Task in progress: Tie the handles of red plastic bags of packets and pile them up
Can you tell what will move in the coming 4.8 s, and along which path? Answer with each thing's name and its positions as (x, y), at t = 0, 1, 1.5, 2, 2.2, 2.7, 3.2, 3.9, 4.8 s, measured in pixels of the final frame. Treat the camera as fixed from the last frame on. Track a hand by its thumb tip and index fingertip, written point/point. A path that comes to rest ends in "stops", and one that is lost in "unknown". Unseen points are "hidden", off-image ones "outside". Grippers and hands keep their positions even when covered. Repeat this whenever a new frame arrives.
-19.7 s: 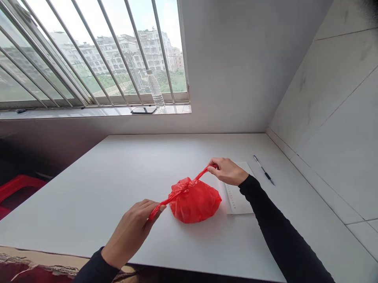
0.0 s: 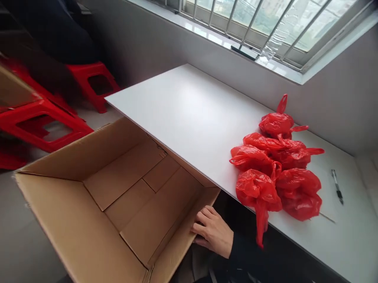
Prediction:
red plastic bag of packets: (299, 193) (299, 193) (287, 173) (277, 132) stops
red plastic bag of packets: (257, 190) (257, 190) (244, 164) (268, 139) (277, 130) stops
red plastic bag of packets: (250, 159) (250, 159) (251, 141) (271, 122) (279, 115) stops
red plastic bag of packets: (293, 155) (293, 155) (293, 141) (289, 108) (285, 114) stops
red plastic bag of packets: (259, 143) (259, 143) (259, 143) (274, 91) (268, 98) stops
black and clear pen: (337, 186) (337, 186) (337, 186) (337, 186) (344, 170) (371, 179) (364, 183) (338, 191) (334, 186)

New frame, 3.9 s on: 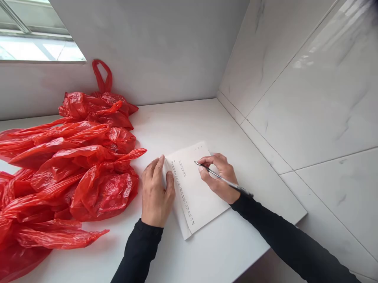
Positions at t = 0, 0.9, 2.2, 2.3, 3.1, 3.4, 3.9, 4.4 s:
black and clear pen: (223, 179) (219, 172) (216, 170) stops
right hand: (202, 169)/(201, 166) (192, 176)/(191, 175) (192, 177)/(190, 177) stops

